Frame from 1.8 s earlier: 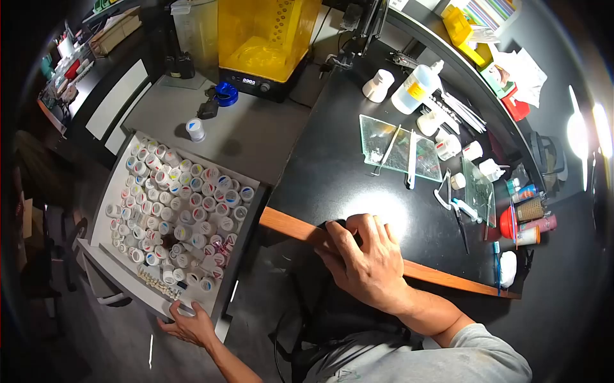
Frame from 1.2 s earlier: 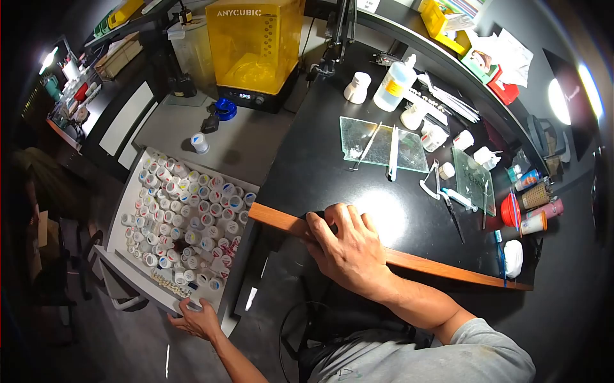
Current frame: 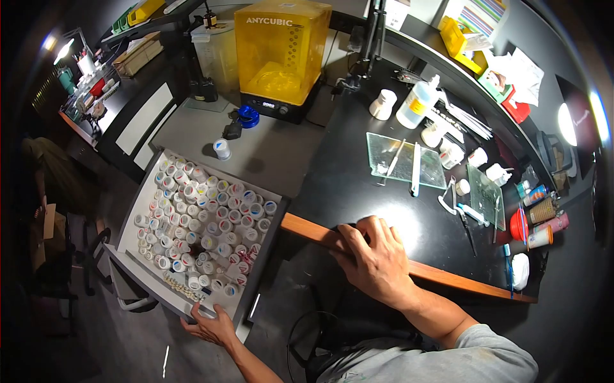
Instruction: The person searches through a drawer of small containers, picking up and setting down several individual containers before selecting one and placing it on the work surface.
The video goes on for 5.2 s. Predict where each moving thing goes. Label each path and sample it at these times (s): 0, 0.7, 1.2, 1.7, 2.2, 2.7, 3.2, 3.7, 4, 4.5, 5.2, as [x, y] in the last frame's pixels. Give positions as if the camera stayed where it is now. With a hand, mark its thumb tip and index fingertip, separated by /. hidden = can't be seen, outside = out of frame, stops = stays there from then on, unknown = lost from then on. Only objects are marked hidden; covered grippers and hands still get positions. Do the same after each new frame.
white jar with red-marked lid: hidden [176, 174] [176, 174] [181, 171] [182, 171] [179, 173] [169, 196] [169, 206] [169, 206] hidden hidden
white jar with red-marked lid: hidden hidden [171, 169] [172, 170] [171, 170] [170, 172] [159, 193] [163, 201] hidden hidden hidden
left hand: [213, 309]/[196, 307] [178, 182]/[158, 170] [185, 183]/[167, 162] [185, 181]/[172, 165] [185, 179]/[172, 165] [183, 180]/[169, 166] [170, 206]/[159, 186] [175, 216]/[159, 190] [166, 190]/[161, 170] [202, 171]/[183, 159] [183, 170]/[179, 160]
right hand: [340, 251]/[344, 230] [334, 257]/[339, 228] [335, 246]/[337, 221] [337, 244]/[340, 224] [337, 241]/[339, 221] [336, 240]/[338, 219] [338, 242]/[339, 222] [337, 247]/[339, 224] [338, 245]/[339, 224] [337, 240]/[338, 221] [337, 239]/[338, 218]

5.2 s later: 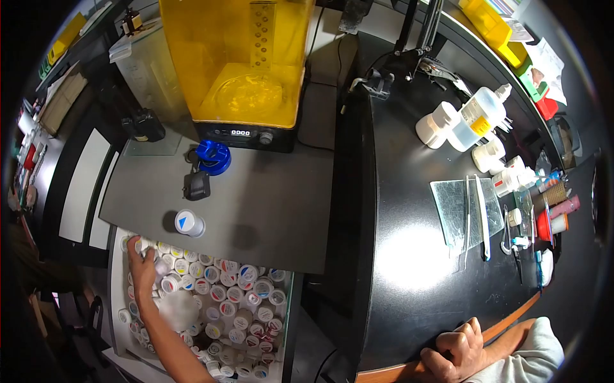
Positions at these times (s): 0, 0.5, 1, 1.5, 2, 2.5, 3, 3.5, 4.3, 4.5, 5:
small white-lidded jar: [142, 246] [134, 262] hidden hidden hidden hidden hidden hidden hidden hidden hidden
white jar with yellow-marked lid: [126, 243] [126, 243] [126, 243] [126, 243] [126, 243] [126, 249] [140, 260] hidden hidden hidden hidden
left hand: [149, 251]/[139, 237] [139, 262]/[131, 251] [155, 244]/[142, 234] [172, 241]/[143, 239] [126, 263]/[114, 250] [130, 254]/[119, 248] [149, 264]/[136, 258] [205, 268]/[187, 249] [136, 264]/[125, 259] [134, 254]/[125, 255] [142, 294]/[129, 285]

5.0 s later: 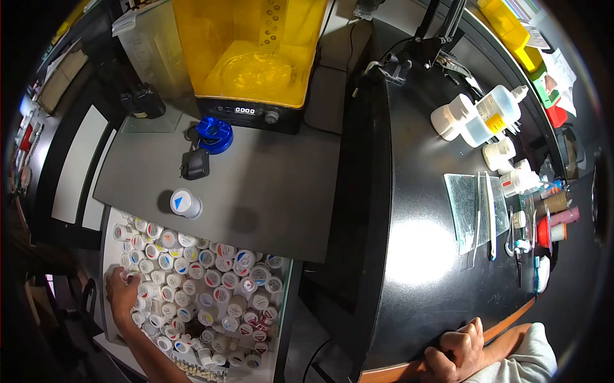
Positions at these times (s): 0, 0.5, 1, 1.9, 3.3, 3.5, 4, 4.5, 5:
white jar with printed lid: [132, 278] [132, 279] [151, 248] [147, 288] hidden hidden hidden hidden hidden
left hand: [134, 278]/[121, 268] [137, 276]/[130, 273] [158, 255]/[144, 231] [156, 294]/[141, 281] [143, 310]/[116, 301] [136, 361]/[114, 365] [144, 361]/[119, 364] [144, 361]/[118, 363] [150, 319]/[133, 309]

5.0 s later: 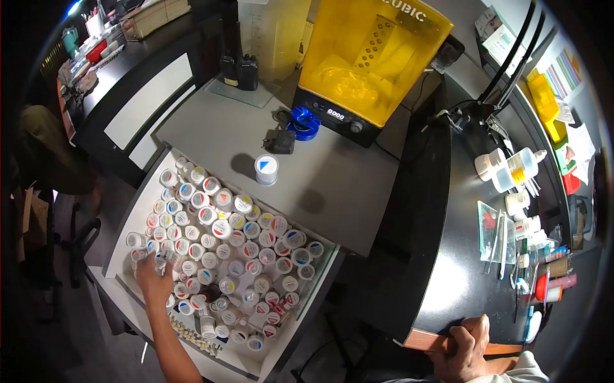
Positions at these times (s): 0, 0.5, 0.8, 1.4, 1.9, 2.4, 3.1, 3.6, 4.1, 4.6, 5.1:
small clear labeled jar: [165, 259] [164, 263] [166, 269] [144, 259] [127, 264] [123, 261] [108, 261] [119, 259] [128, 259] [133, 259] [134, 258]
left hand: [168, 268]/[153, 253] [165, 272]/[161, 261] [164, 275]/[162, 267] [137, 263]/[135, 261] [119, 266]/[119, 267] [121, 267]/[121, 268] [100, 268]/[96, 265] [109, 263]/[107, 262] [115, 261]/[113, 259] [121, 260]/[120, 258] [123, 260]/[122, 257]
right hand: [434, 343]/[454, 326] [436, 340]/[454, 326] [440, 339]/[453, 326] [427, 345]/[455, 328] [431, 347]/[457, 328] [429, 345]/[456, 327] [426, 345]/[455, 329] [428, 345]/[454, 329] [444, 342]/[453, 330] [445, 343]/[454, 329] [449, 343]/[453, 329]

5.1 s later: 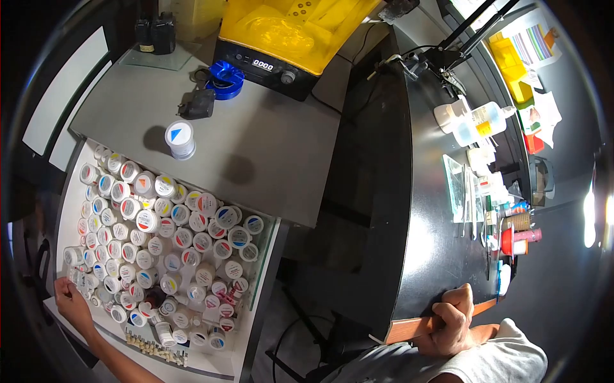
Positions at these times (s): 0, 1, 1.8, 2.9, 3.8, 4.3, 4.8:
small clear labeled jar: [76, 278] [84, 280] [82, 280] [89, 278] [87, 278] [79, 286] [84, 287]
left hand: [66, 283]/[65, 280] [75, 284]/[74, 284] [73, 285]/[72, 284] [80, 277]/[80, 275] [80, 279]/[79, 275] [67, 285]/[68, 287] [67, 285]/[68, 286]
right hand: [431, 318]/[436, 306] [416, 318]/[439, 304] [415, 317]/[439, 304] [419, 319]/[438, 306] [411, 320]/[439, 306] stops

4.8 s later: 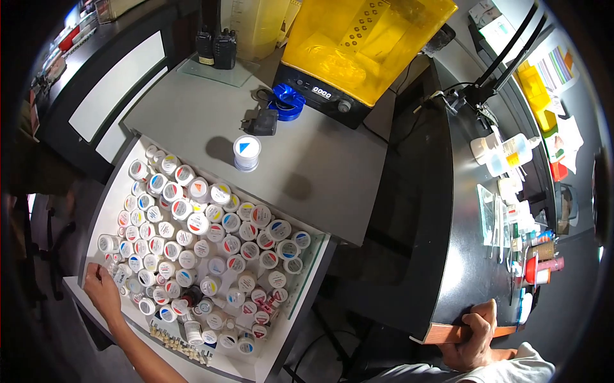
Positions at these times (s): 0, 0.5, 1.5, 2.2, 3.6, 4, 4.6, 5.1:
small clear labeled jar: [117, 275] [120, 276] [112, 266] [113, 273] [90, 262] [91, 261] [123, 254] [119, 272]
left hand: [98, 268]/[99, 270] [100, 269]/[101, 271] [103, 270]/[103, 271] [105, 273]/[106, 277] [81, 270]/[80, 271] [82, 270]/[82, 271] [117, 265]/[114, 259] [111, 268]/[105, 260]

